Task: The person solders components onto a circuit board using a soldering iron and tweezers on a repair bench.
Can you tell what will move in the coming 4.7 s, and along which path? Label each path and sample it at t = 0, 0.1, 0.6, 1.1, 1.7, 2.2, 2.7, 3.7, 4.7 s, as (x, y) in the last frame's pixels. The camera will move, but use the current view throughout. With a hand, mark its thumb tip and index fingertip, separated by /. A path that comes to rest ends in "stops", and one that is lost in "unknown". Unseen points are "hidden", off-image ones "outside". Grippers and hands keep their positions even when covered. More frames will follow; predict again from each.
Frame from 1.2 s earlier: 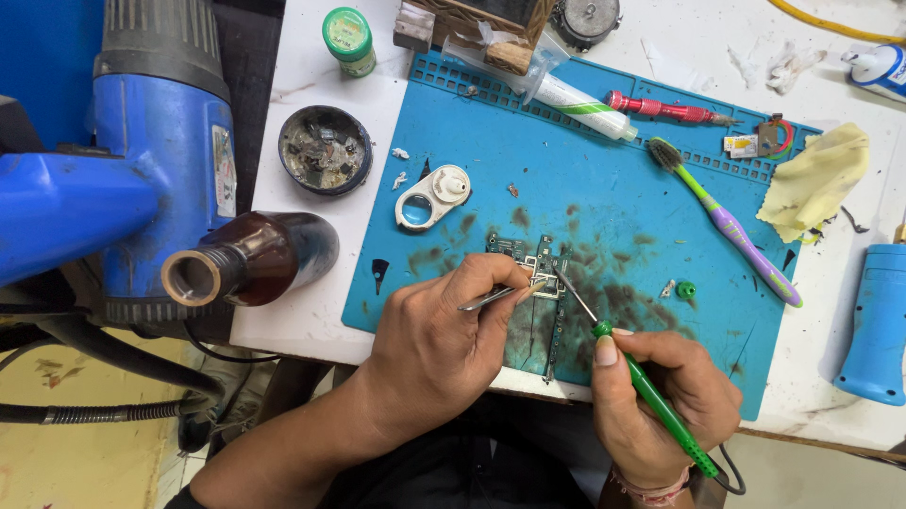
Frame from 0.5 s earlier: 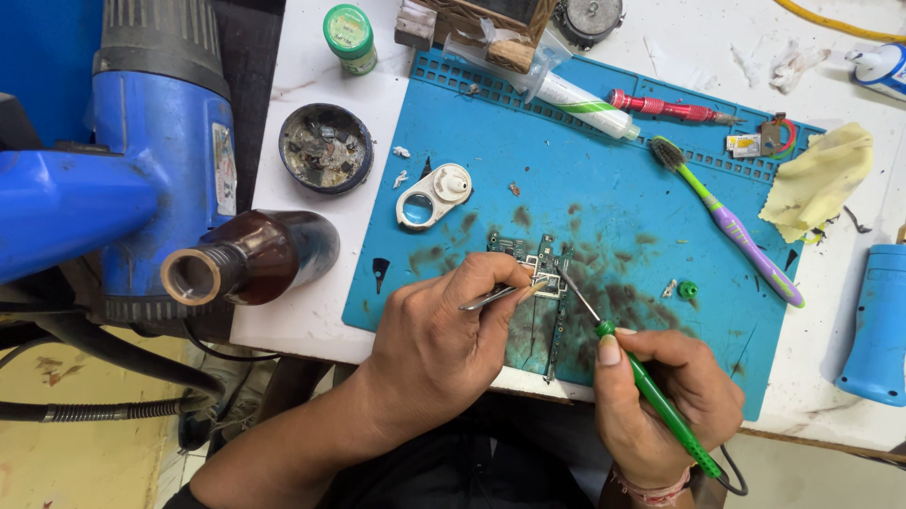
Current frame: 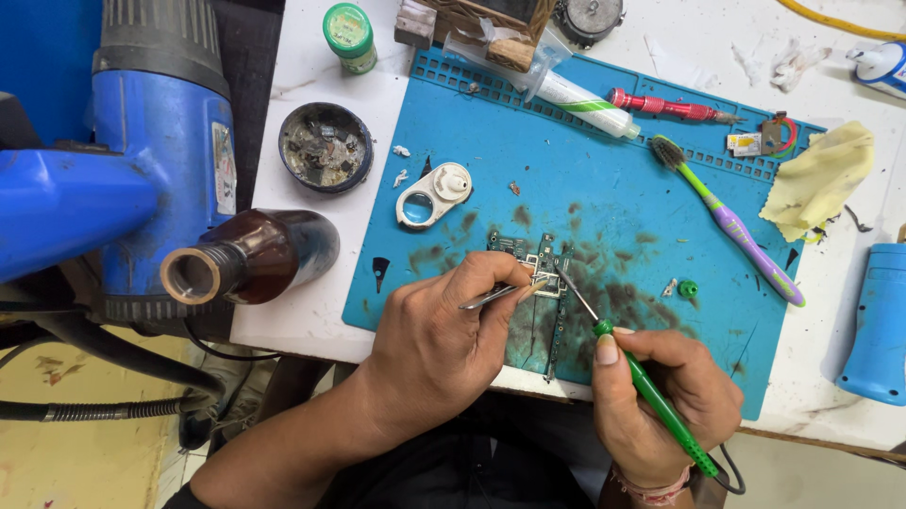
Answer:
green soldering iron: (638, 376) (637, 370) (635, 372) (605, 305) (620, 320) (619, 306) (635, 357) (638, 382) (681, 340)
metal tweezers: (495, 294) (496, 293) (496, 293) (498, 294) (495, 293) (493, 293) (494, 293) (564, 346) (624, 269)
phone circuit board: (544, 283) (544, 283) (544, 283) (544, 283) (543, 303) (541, 264) (533, 270) stops
left hand: (519, 291)/(514, 274) (520, 289)/(515, 272) (520, 289)/(515, 272) (522, 293)/(516, 275) (527, 295)/(517, 275) (529, 297)/(518, 277) (524, 292)/(517, 279) (535, 356)/(558, 324) (453, 396)/(453, 396)
right hand: (612, 334)/(631, 328) (613, 331)/(631, 323) (611, 331)/(628, 327) (564, 321)/(596, 257) (565, 335)/(599, 282) (563, 307)/(605, 264) (637, 346)/(645, 319) (550, 386)/(622, 355) (624, 317)/(670, 300)

